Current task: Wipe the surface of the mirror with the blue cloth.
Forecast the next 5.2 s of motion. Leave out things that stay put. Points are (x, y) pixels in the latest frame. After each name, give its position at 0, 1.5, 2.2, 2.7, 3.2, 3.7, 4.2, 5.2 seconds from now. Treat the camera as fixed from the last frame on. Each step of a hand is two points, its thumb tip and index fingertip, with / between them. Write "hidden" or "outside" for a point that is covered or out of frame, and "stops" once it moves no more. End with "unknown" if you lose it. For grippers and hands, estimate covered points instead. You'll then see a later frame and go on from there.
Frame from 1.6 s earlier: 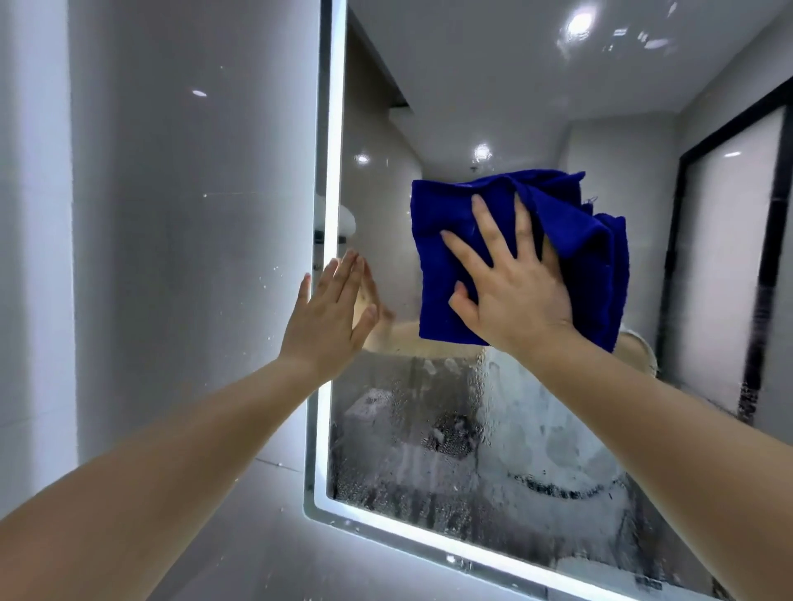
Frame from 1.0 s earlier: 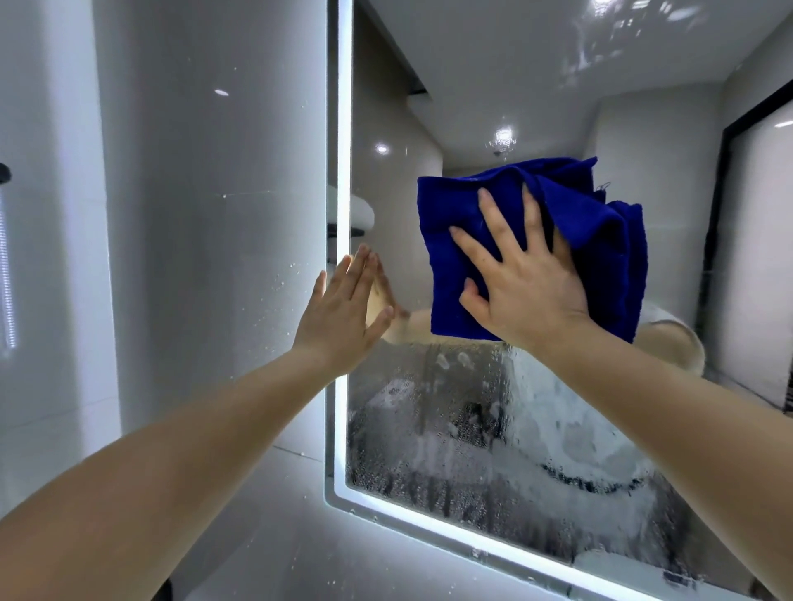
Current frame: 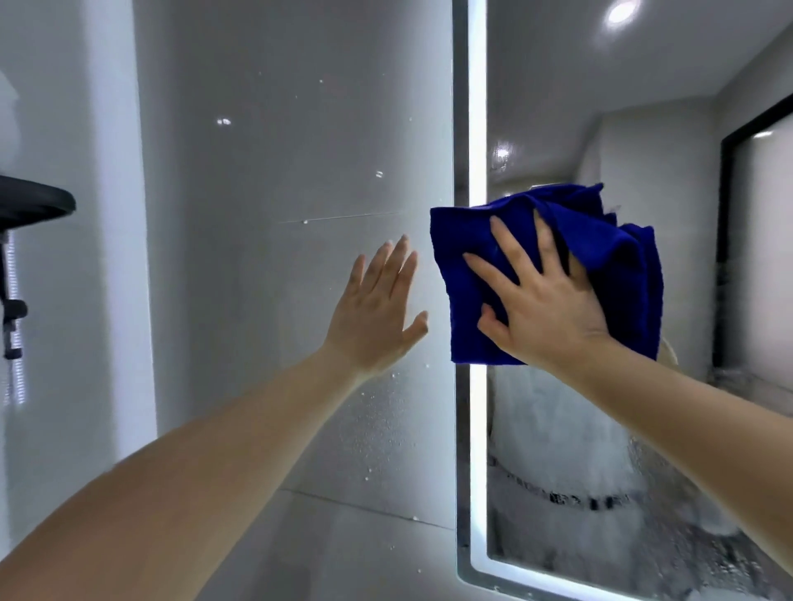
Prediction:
blue cloth: (548, 275) (525, 391) (758, 392) outside outside outside outside outside
left hand: (425, 306)/(410, 251) (449, 414)/(436, 359) (603, 408)/(592, 346) (783, 403)/(761, 323) outside outside outside outside
right hand: (483, 296)/(478, 247) (484, 414)/(470, 363) (696, 414)/(670, 352) outside outside outside outside outside

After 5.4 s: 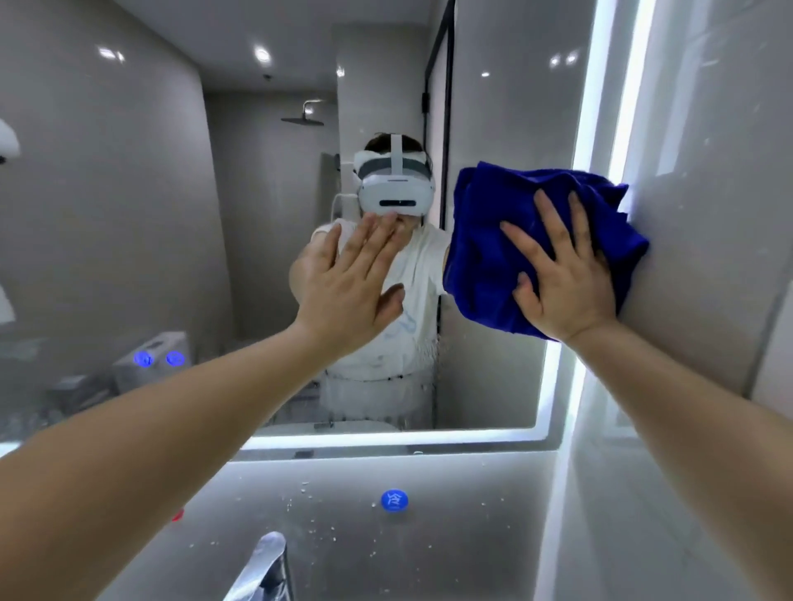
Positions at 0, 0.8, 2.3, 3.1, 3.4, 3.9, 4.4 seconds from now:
blue cloth: (541, 248) (516, 384) (305, 359) (18, 357) outside outside outside
left hand: (400, 283)/(396, 226) (412, 400)/(403, 343) (159, 378)/(145, 315) outside outside outside outside
right hand: (516, 266)/(507, 218) (490, 413)/(488, 366) (262, 380)/(264, 330) outside outside outside outside

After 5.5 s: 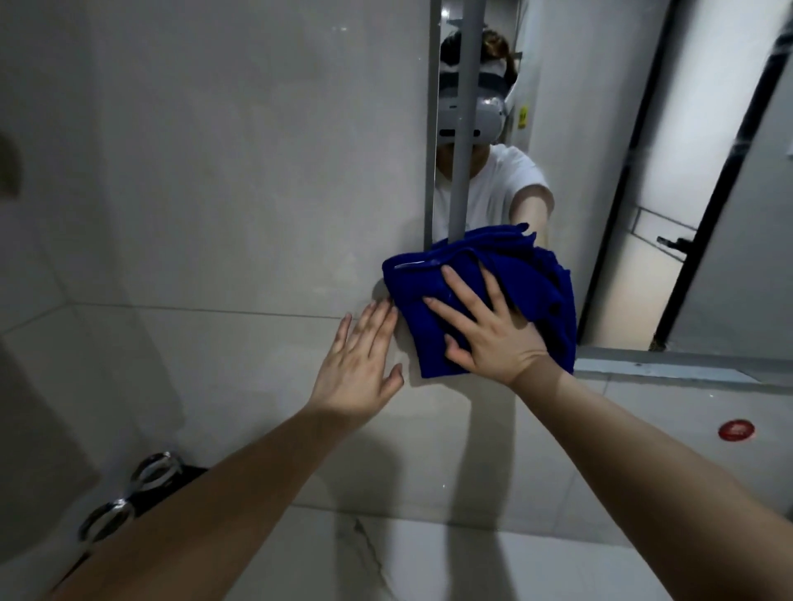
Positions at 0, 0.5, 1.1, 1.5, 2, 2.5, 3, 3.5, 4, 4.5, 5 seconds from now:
blue cloth: (483, 301) (501, 332) (659, 335) outside outside outside outside outside outside outside outside
left hand: (398, 363)/(390, 307) (412, 382)/(396, 321) (595, 378)/(580, 305) (738, 397)/(729, 325) (759, 401)/(748, 325) outside outside outside outside outside outside
right hand: (445, 329)/(431, 287) (471, 367)/(443, 335) (628, 377)/(595, 345) (780, 391)/(749, 362) outside/(761, 365) outside outside outside outside outside outside

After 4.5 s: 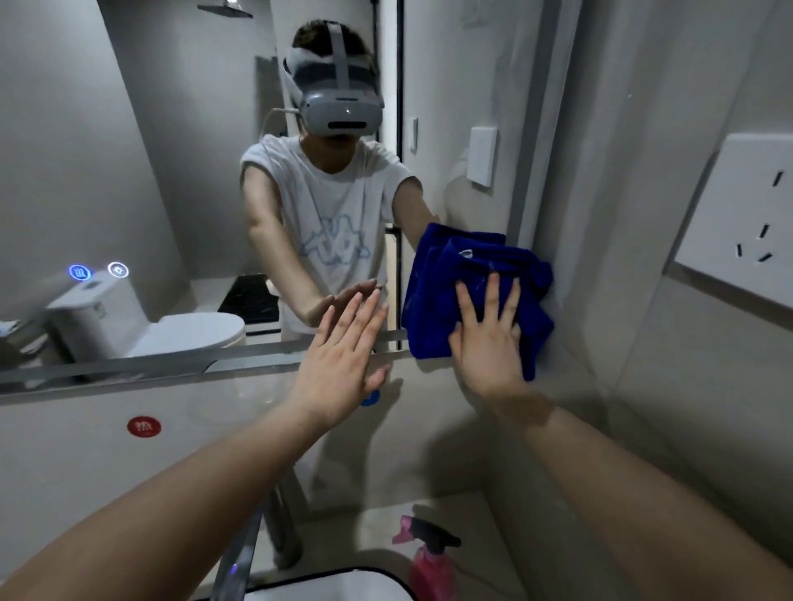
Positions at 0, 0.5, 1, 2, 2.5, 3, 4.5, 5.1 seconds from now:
blue cloth: (477, 295) (466, 346) (349, 337) outside outside outside outside outside
left hand: (387, 363)/(377, 300) (354, 384)/(346, 324) (258, 394)/(247, 333) outside outside outside outside outside
right hand: (456, 322)/(460, 278) (430, 368)/(465, 336) (305, 374)/(305, 325) outside outside outside outside unknown

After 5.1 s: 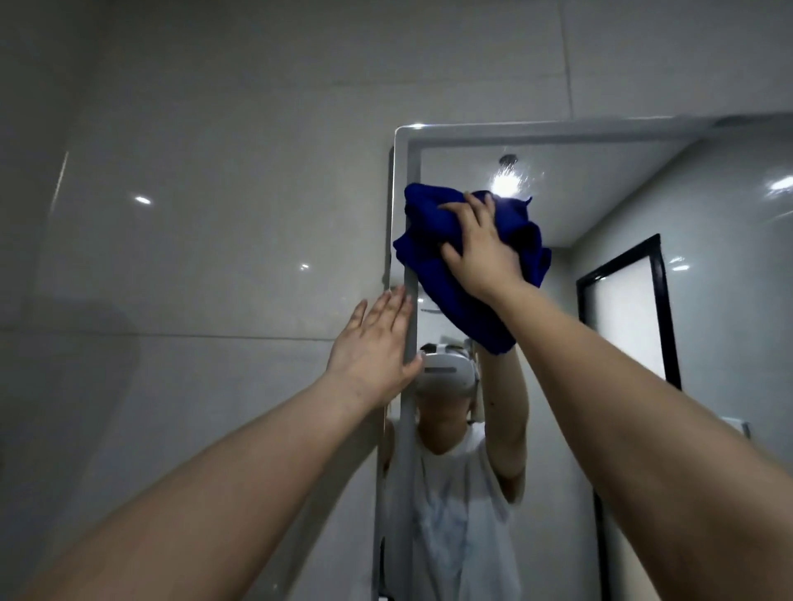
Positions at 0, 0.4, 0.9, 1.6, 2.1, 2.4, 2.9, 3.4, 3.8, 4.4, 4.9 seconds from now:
blue cloth: (471, 258) (474, 297) (518, 445) (629, 370) (764, 249) (767, 281) (766, 551) outside outside outside outside
left hand: (428, 342)/(409, 280) (426, 354)/(409, 293) (421, 423)/(410, 362) (580, 381)/(586, 335) (613, 342)/(612, 284) (650, 363)/(629, 304) (658, 440)/(636, 385) (771, 397)/(738, 340) outside outside outside
right hand: (445, 240)/(444, 203) (439, 288)/(434, 248) (481, 453)/(469, 405) (596, 389)/(566, 342) (745, 229)/(748, 189) (736, 267)/(735, 224) (746, 600)/(701, 546) outside outside outside outside

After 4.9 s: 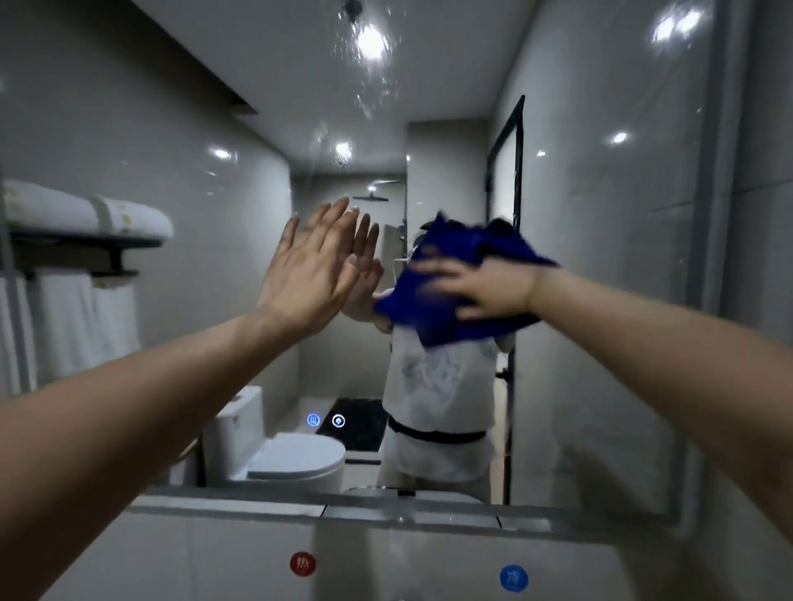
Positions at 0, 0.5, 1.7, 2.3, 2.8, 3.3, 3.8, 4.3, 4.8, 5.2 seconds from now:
blue cloth: (465, 279) (457, 105) (138, 137) (478, 109) (684, 222) (593, 304) (301, 294) (133, 405) (314, 558) outside
left hand: (359, 252)/(352, 201) (343, 215)/(333, 165) (48, 149)/(16, 92) (291, 134)/(284, 78) (537, 247)/(538, 193) (379, 359)/(374, 306) (168, 366)/(160, 318) (44, 499)/(44, 443) (113, 586)/(126, 523) outside/(314, 530)
right hand: (448, 307)/(413, 282) (439, 84)/(435, 43) (99, 145)/(75, 105) (460, 80)/(464, 33) (676, 206)/(694, 156) (576, 303)/(576, 256) (282, 303)/(268, 263) (77, 427)/(78, 404) (271, 588)/(258, 558) outside

